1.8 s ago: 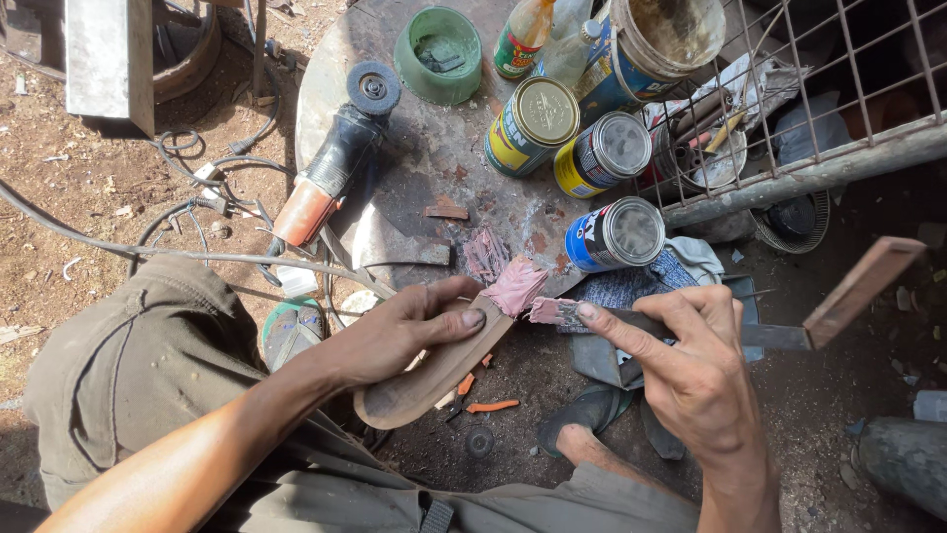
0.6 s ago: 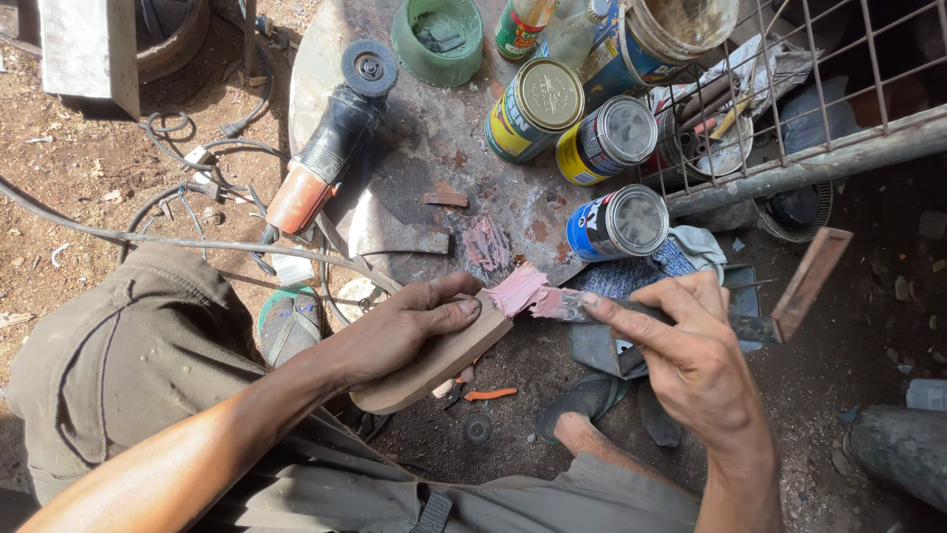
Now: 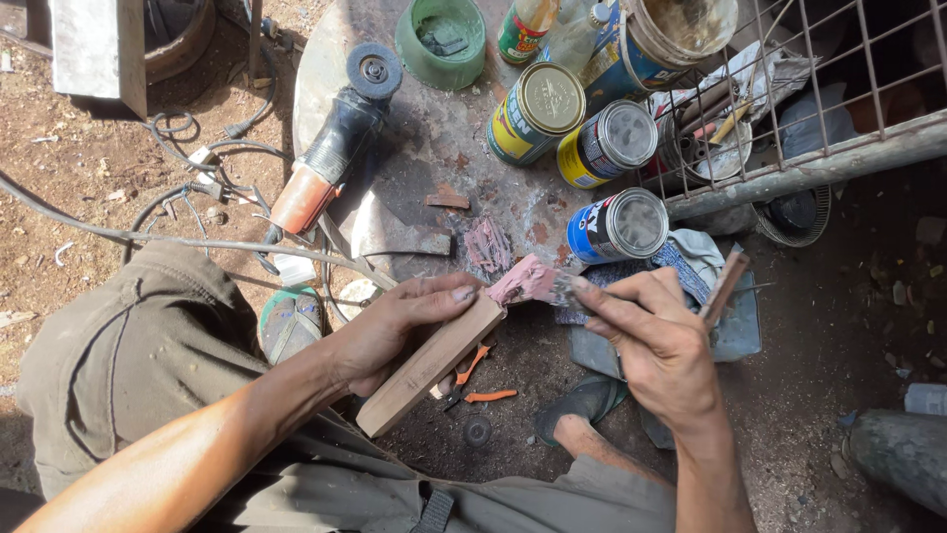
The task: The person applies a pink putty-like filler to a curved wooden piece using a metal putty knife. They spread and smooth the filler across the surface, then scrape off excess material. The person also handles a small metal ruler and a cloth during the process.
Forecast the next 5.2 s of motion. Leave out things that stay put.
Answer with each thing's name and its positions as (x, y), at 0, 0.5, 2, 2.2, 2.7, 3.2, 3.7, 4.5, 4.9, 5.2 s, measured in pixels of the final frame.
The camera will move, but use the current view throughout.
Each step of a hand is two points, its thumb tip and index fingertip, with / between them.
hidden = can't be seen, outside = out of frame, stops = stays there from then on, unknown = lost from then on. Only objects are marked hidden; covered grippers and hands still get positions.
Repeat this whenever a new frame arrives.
curved wooden axe handle: (440, 355) (426, 337) (399, 275) (399, 278) (409, 260) (465, 253) (562, 258) (603, 297) (617, 337) (588, 339)
metal try square with wooden stock: (658, 303) (562, 291) (526, 218) (525, 219) (533, 268) stops
steel axe head: (394, 234) (394, 234) (394, 234) (394, 234) hidden hidden hidden (446, 209) (463, 272) (451, 275)
left hand: (462, 294)/(488, 304) (449, 258)/(467, 280) (394, 203)/(429, 217) (394, 207)/(429, 221) (391, 205)/(409, 206) (448, 213)/(431, 193) (511, 220)/(500, 208) (433, 240)/(441, 210) (455, 246)/(465, 207) (451, 241)/(467, 211)
right hand: (591, 327)/(580, 286) (548, 324)/(557, 274) (523, 223)/(529, 208) (522, 226)/(532, 207) (538, 152)/(547, 141) (540, 84)/(561, 41) (538, 312)/(562, 276) (580, 349)/(616, 319) (642, 388)/(614, 340) (627, 378)/(585, 334)

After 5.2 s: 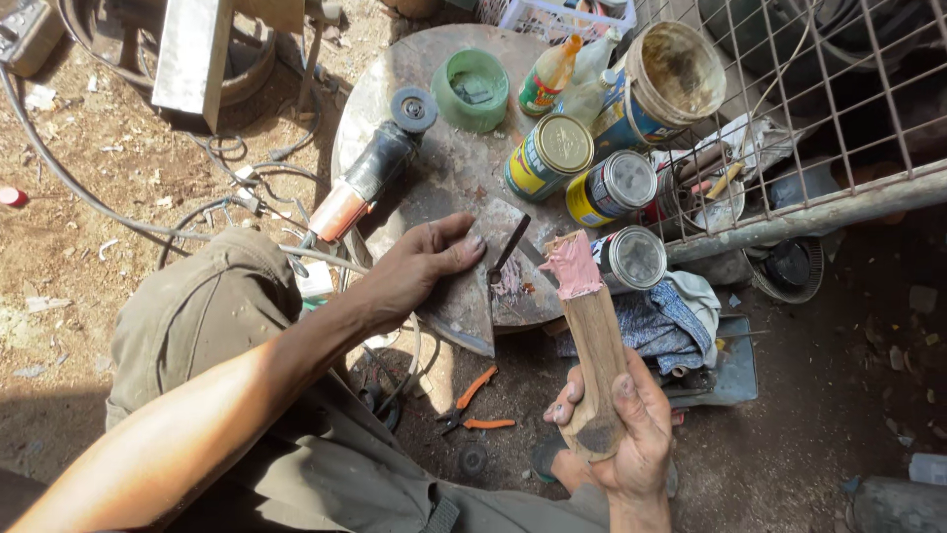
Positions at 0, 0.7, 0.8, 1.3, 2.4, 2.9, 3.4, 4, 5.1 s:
curved wooden axe handle: (595, 343) (566, 349) (564, 348) (564, 354) (569, 367) (568, 367) (566, 367) (565, 367) (572, 391)
steel axe head: (473, 281) (486, 303) (484, 304) (482, 298) (481, 304) (481, 307) (482, 311) (481, 316) (536, 394)
left hand: (479, 246)/(493, 225) (493, 263)/(516, 253) (491, 264)/(514, 251) (490, 266)/(504, 243) (500, 290)/(489, 254) (506, 296)/(495, 241) (509, 306)/(492, 253) (510, 312)/(491, 266) (521, 432)/(521, 382)
right hand: (628, 378)/(592, 341) (592, 377)/(561, 340) (591, 378)/(560, 343) (589, 382)/(561, 356) (601, 394)/(569, 366) (597, 394)/(566, 366) (596, 391)/(566, 365) (592, 390)/(561, 363) (527, 385)/(537, 374)

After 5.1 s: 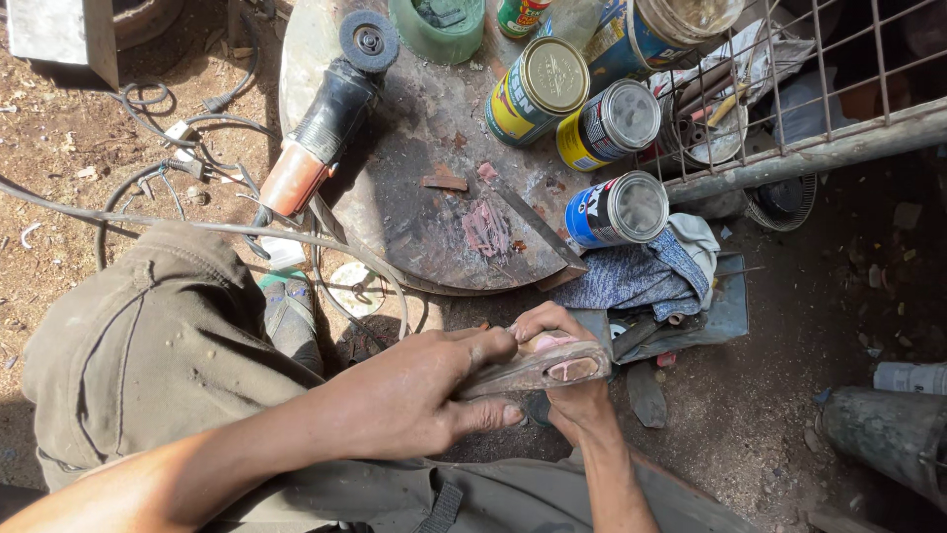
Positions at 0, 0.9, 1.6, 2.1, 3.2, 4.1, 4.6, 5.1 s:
curved wooden axe handle: (562, 355) (536, 348) (466, 227) (433, 220) (437, 205) (456, 198) stops
steel axe head: (525, 370) (508, 307) (435, 204) (420, 202) (429, 192) (441, 207) stops
left hand: (514, 420)/(509, 360) (474, 358)/(496, 296) (403, 220)/(381, 176) (410, 210)/(416, 213) (423, 199)/(416, 226) (435, 219)/(427, 230) (437, 223)/(426, 225) (439, 223)/(424, 237)
right hand: (514, 355)/(524, 340) (509, 352)/(520, 320) (433, 238)/(448, 211) (409, 221)/(418, 194) (433, 247)/(446, 202) (478, 222)/(461, 184) (492, 216)/(442, 196) (498, 231)/(472, 198)

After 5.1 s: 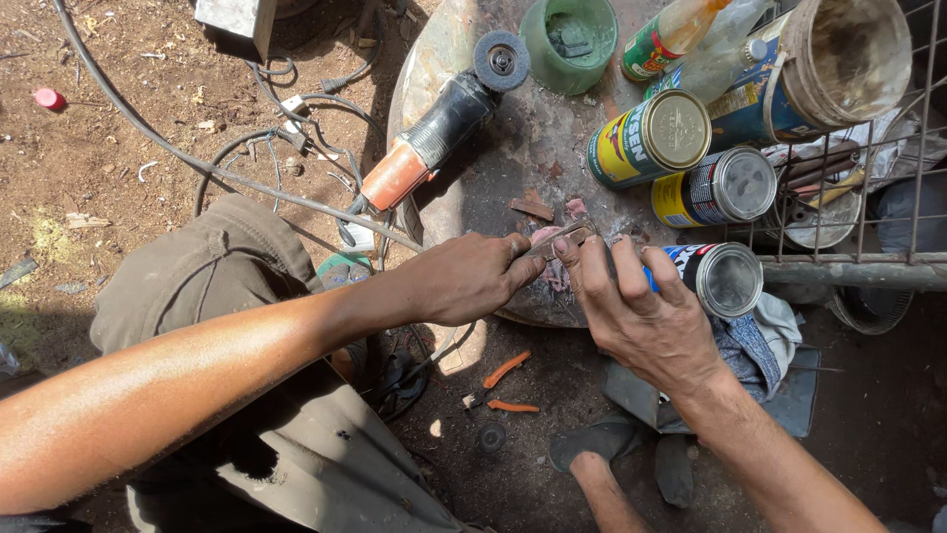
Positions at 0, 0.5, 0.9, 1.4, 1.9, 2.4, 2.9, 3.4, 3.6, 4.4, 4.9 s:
curved wooden axe handle: (562, 240) (564, 229) (568, 239) (553, 230) (533, 251) (547, 244) (515, 267) (495, 293) (495, 295) hidden hidden
metal try square with wooden stock: (624, 269) (624, 269) (624, 269) (624, 269) (604, 255) (603, 331) (648, 349) (589, 318) (571, 316) (558, 308) (587, 299)
steel axe head: (545, 247) (543, 237) (547, 246) (531, 239) (515, 260) (524, 252) (534, 288) (508, 300) (509, 304) (505, 312) (517, 311)
left hand: (539, 259)/(514, 263) (535, 250)/(532, 242) (537, 259)/(519, 258) (520, 257)/(502, 255) (509, 290)/(505, 275) (509, 283)/(505, 267) (494, 315)/(495, 287) (488, 267)/(469, 262) (489, 268)/(469, 261) (478, 273)/(465, 264) (487, 273)/(474, 264)
right hand: (596, 282)/(580, 243) (629, 295)/(582, 247) (611, 290)/(550, 248) (655, 310)/(658, 267) (605, 267)/(618, 242) (623, 299)/(606, 272) (651, 321)/(628, 300) (575, 332)/(559, 304) (557, 327)/(538, 305) (541, 321)/(542, 298) (576, 308)/(578, 289)

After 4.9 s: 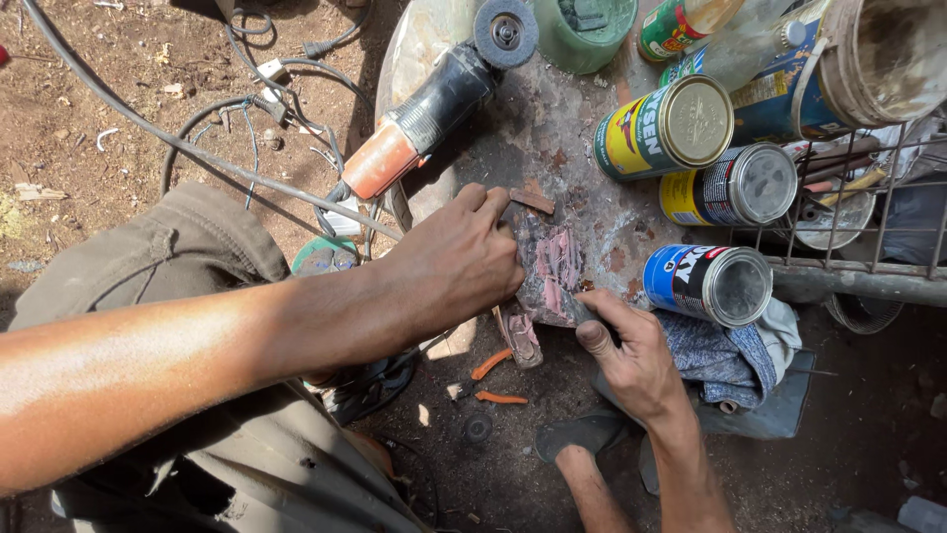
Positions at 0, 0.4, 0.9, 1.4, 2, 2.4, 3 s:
curved wooden axe handle: hidden hidden (535, 279) (533, 273) (537, 271) (532, 266) (525, 253)
metal try square with wooden stock: (592, 315) (632, 358) (563, 400) (557, 396) (576, 358) (578, 363) (617, 282)
steel axe head: (515, 326) (516, 328) (551, 299) (553, 288) (555, 281) (550, 274) (532, 239)
left hand: (483, 281)/(469, 270) (484, 286)/(473, 277) (500, 307)/(485, 307) (495, 312)/(480, 310) (493, 311)/(481, 306) (495, 312)/(479, 304) (480, 272)/(471, 257)
right hand: (579, 326)/(580, 299) (616, 356)/(614, 339) (556, 355)/(562, 356) (546, 358)/(550, 362) (558, 331)/(576, 308) (552, 330)/(578, 316) (603, 281)/(618, 273)

